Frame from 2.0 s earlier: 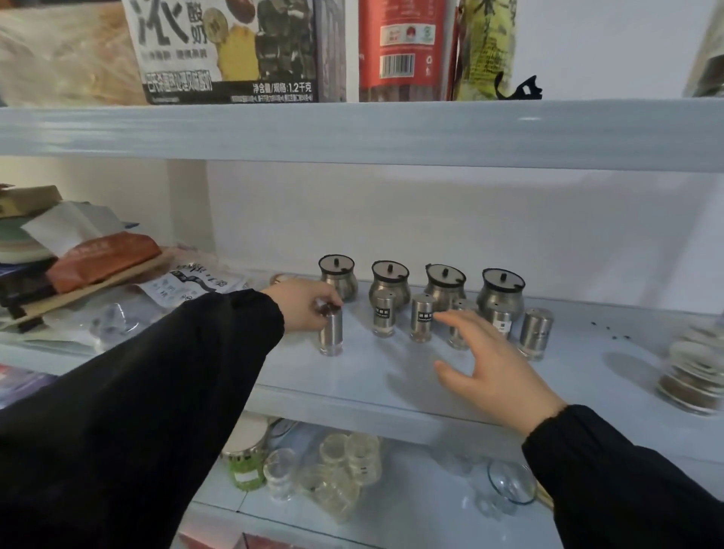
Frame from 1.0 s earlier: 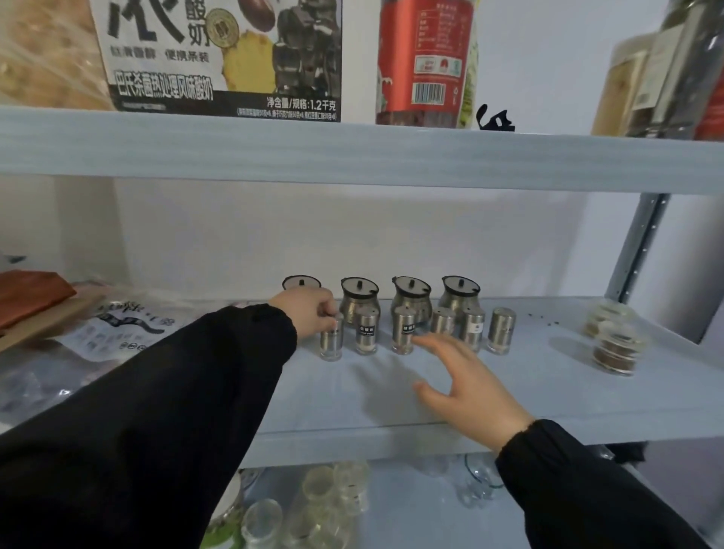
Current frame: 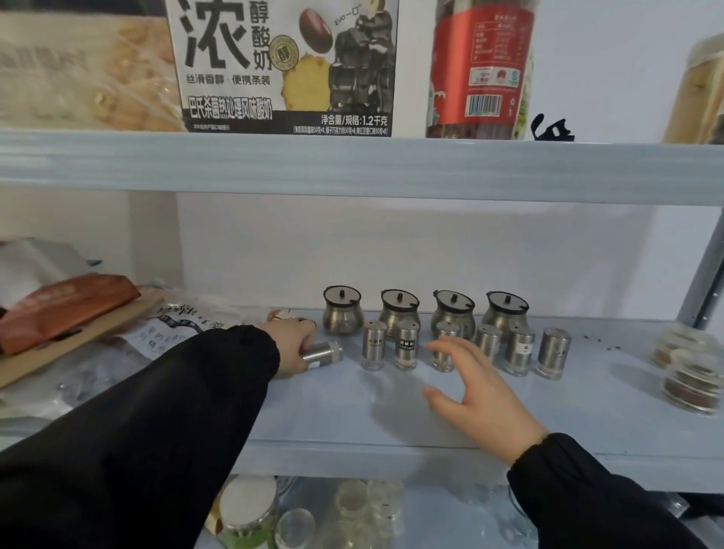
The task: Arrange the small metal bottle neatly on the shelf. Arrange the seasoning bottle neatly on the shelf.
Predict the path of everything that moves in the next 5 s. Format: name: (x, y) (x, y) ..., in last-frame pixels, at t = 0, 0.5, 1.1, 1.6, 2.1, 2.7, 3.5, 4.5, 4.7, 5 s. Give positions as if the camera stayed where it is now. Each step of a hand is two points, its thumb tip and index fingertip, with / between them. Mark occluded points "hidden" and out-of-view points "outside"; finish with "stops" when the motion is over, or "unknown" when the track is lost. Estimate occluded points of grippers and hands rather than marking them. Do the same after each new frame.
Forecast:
small metal shaker with white label: (319, 355) (318, 348) (329, 348) (338, 345) (339, 345) stops
black-capped white pepper bottle: hidden hidden hidden hidden hidden hidden (240, 381) (304, 369) (360, 368) (454, 368)
left hand: (313, 359)/(304, 346) (306, 355)/(314, 338) (317, 326)/(341, 327) (329, 326)/(343, 319) (334, 327)/(333, 322) (334, 330)/(335, 327) (236, 312)/(235, 265) (219, 356)/(224, 315) (283, 351)/(284, 312) (379, 348)/(373, 311)
right hand: (426, 387)/(424, 343) (443, 392)/(440, 347) (453, 396)/(449, 350) (445, 401)/(441, 359) (442, 402)/(437, 361) (438, 401)/(435, 361) (330, 376)/(326, 327) (298, 369)/(304, 350) (356, 376)/(351, 335) (448, 375)/(440, 336)

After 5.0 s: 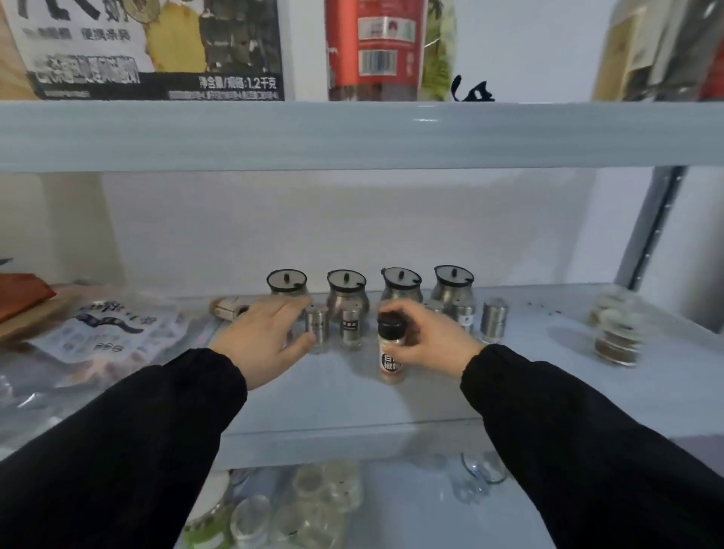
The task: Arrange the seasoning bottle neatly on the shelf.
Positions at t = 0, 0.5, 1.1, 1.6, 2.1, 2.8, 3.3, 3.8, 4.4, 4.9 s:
black-capped white pepper bottle: (391, 346) (459, 347) stops
black-capped black pepper bottle: (230, 309) (230, 309) (230, 309) (230, 309) (218, 311) (190, 341) (268, 364) (352, 359) (387, 352) (388, 350)
left hand: (311, 333)/(310, 295) (396, 338)/(395, 299) (357, 338)/(350, 298) (148, 373)/(150, 322) (53, 364)/(53, 315) (88, 369)/(95, 323) (188, 366)/(189, 324) (272, 362)/(273, 320) (312, 368)/(311, 324) (328, 356)/(326, 312)
right hand: (388, 354)/(379, 315) (458, 330)/(443, 306) (461, 284)/(455, 252) (219, 326)/(215, 292) (198, 331)/(209, 314) (172, 349)/(193, 333) (244, 351)/(260, 344) (340, 338)/(344, 326) (386, 332)/(386, 316) (388, 336)/(385, 313)

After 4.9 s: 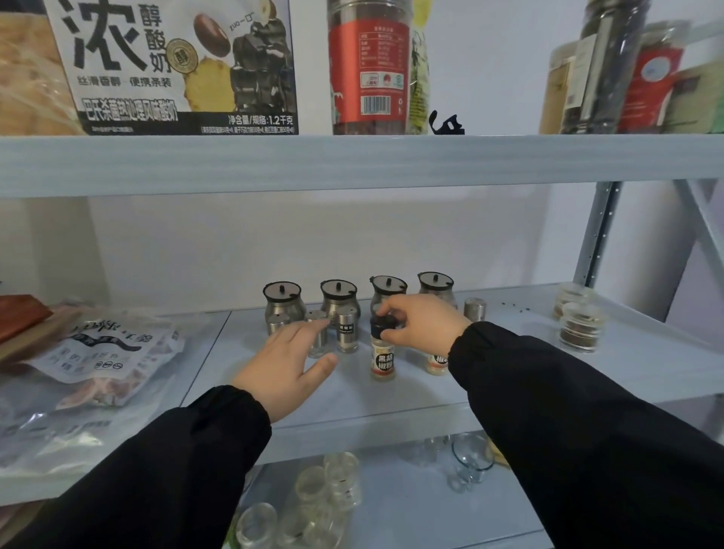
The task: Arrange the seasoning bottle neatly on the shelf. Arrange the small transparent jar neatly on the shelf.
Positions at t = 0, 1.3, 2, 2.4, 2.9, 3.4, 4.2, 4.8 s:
black-capped black pepper bottle: (384, 346) (395, 334) stops
small clear jar of dark spice: (580, 327) (580, 327) (555, 340) (529, 347) stops
small clear jar of pale spice: (572, 300) (572, 300) (572, 300) (572, 300) (572, 300) (578, 319) (583, 345) (587, 335)
left hand: (334, 352)/(328, 314) (527, 299)/(507, 266) (556, 306)/(528, 272) (550, 302)/(528, 268) (554, 295)/(532, 261) (554, 318)/(526, 282) (484, 336)/(454, 295) (411, 294)/(393, 269)
right hand: (383, 334)/(379, 314) (588, 302)/(575, 267) (568, 342)/(560, 316) (545, 351)/(533, 321) (581, 307)/(585, 272) (579, 322)/(578, 301) (577, 352)/(577, 323) (546, 285)/(539, 243)

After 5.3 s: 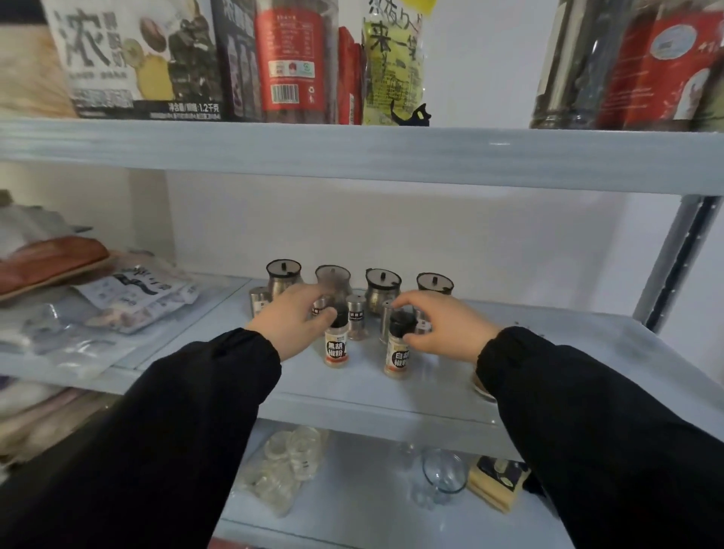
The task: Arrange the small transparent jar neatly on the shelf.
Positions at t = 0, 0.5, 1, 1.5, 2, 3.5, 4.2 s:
small steel shaker with glass base: (453, 333) (453, 333) (453, 333) (453, 333) (450, 330) (421, 330) hidden
left hand: (331, 309)/(333, 290) (342, 324)/(351, 305) (340, 332)/(347, 312) (330, 306)/(329, 268) (321, 288)/(323, 266) (247, 268)/(249, 257) (263, 294)/(258, 293)
right hand: (403, 338)/(391, 308) (393, 336)/(387, 317) (390, 343)/(385, 320) (420, 276)/(440, 244) (452, 316)/(444, 310) (359, 274)/(363, 234) (324, 291)/(329, 253)

